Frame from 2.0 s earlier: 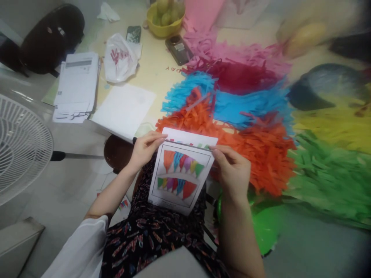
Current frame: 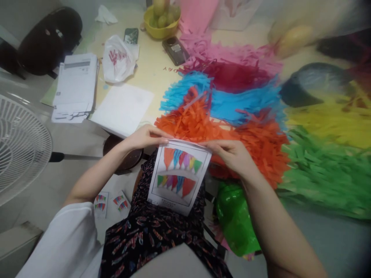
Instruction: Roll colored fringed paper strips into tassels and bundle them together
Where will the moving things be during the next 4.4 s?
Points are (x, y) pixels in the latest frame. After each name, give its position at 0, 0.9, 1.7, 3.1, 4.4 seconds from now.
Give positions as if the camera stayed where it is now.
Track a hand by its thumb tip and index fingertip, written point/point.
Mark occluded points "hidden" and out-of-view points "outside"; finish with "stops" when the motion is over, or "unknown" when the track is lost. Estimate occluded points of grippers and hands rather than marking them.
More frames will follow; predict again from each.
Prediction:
flat packet with printed tassel garland picture: (179, 175) (179, 176) (180, 177) (177, 175) (126, 157)
left hand: (168, 142)/(172, 139) (173, 140)/(174, 143) (171, 142)/(177, 144) (163, 147)/(174, 144) (133, 127)/(137, 127)
right hand: (205, 145)/(198, 146) (202, 147)/(198, 147) (207, 150)/(196, 148) (210, 153)/(196, 150) (150, 97)/(146, 95)

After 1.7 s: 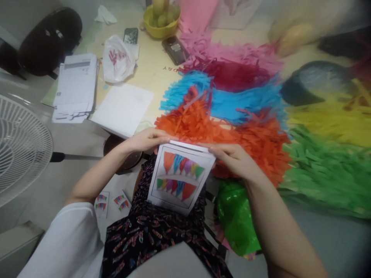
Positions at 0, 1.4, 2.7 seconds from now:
flat packet with printed tassel garland picture: (180, 176) (177, 174) (126, 157)
left hand: (172, 141)/(178, 143) (163, 146)/(174, 143) (134, 127)/(137, 127)
right hand: (207, 149)/(196, 147) (211, 152)/(196, 149) (150, 96)/(146, 94)

